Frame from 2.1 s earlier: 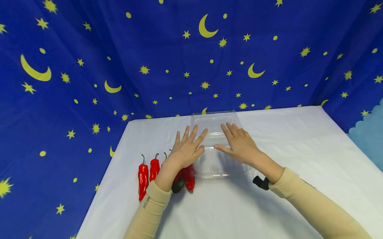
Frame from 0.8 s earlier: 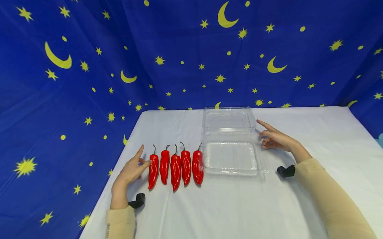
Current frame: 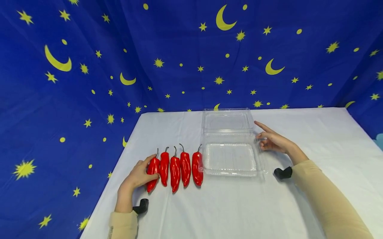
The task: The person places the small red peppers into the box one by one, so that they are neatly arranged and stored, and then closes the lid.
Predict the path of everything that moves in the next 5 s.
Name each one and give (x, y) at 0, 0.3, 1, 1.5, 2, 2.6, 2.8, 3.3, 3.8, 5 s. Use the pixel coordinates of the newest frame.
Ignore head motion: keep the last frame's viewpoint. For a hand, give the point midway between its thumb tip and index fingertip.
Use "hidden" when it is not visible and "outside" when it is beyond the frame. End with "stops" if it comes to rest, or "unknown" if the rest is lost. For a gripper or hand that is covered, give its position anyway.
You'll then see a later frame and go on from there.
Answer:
red pepper: (153, 173) (152, 174) (146, 160) (155, 139) (185, 136) (218, 150) (225, 153) (228, 161) (229, 166) (227, 166)
left hand: (155, 166) (154, 167) (150, 151) (158, 130) (189, 131) (225, 147) (232, 151) (236, 161) (237, 167) (230, 144)

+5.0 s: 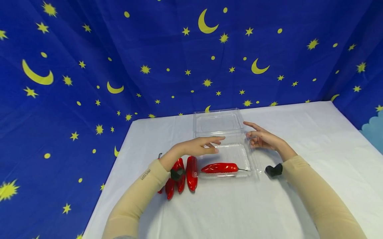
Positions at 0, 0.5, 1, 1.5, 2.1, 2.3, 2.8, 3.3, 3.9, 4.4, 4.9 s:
left hand: (220, 145) (197, 121) (164, 123) (145, 141) (152, 158) (155, 161) (157, 165) (158, 166) stops

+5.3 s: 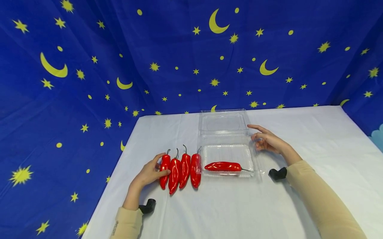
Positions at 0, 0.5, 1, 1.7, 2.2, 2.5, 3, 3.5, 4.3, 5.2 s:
red pepper: (165, 171) (162, 170) (158, 164) (157, 158) (155, 154) (154, 151) (159, 142) (163, 138) (172, 134) (189, 128)
left hand: (166, 163) (163, 162) (158, 156) (159, 150) (157, 147) (156, 143) (162, 134) (166, 131) (175, 127) (194, 123)

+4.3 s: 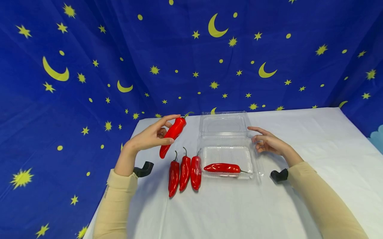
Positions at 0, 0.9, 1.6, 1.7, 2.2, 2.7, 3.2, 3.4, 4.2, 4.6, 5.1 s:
red pepper: (172, 135) (189, 130) (198, 131) (199, 131) (205, 130) (209, 132) (216, 137) (218, 139) (223, 143) (224, 146) (226, 152)
left hand: (175, 129) (193, 125) (202, 127) (203, 126) (207, 127) (212, 130) (220, 136) (223, 137) (227, 141) (229, 145) (231, 151)

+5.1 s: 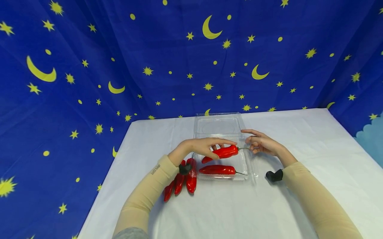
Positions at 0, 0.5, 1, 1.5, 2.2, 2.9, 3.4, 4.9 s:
red pepper: (221, 153) (222, 157) (221, 161) stops
left hand: (227, 152) (227, 157) (227, 161) (227, 162) (226, 162) (227, 161) (226, 136) (150, 114)

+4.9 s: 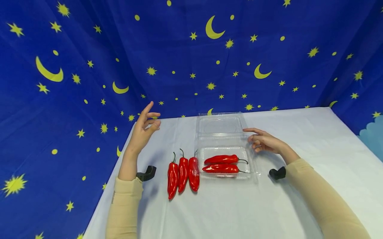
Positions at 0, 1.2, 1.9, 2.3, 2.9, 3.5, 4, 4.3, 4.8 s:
red pepper: (173, 179) (173, 179) (173, 179) (173, 179) (171, 178) (169, 179) (170, 179) (167, 174) (166, 164)
left hand: (155, 113) (162, 140) (169, 159) (172, 165) (174, 169) (174, 171) (173, 171) (169, 165) (167, 155)

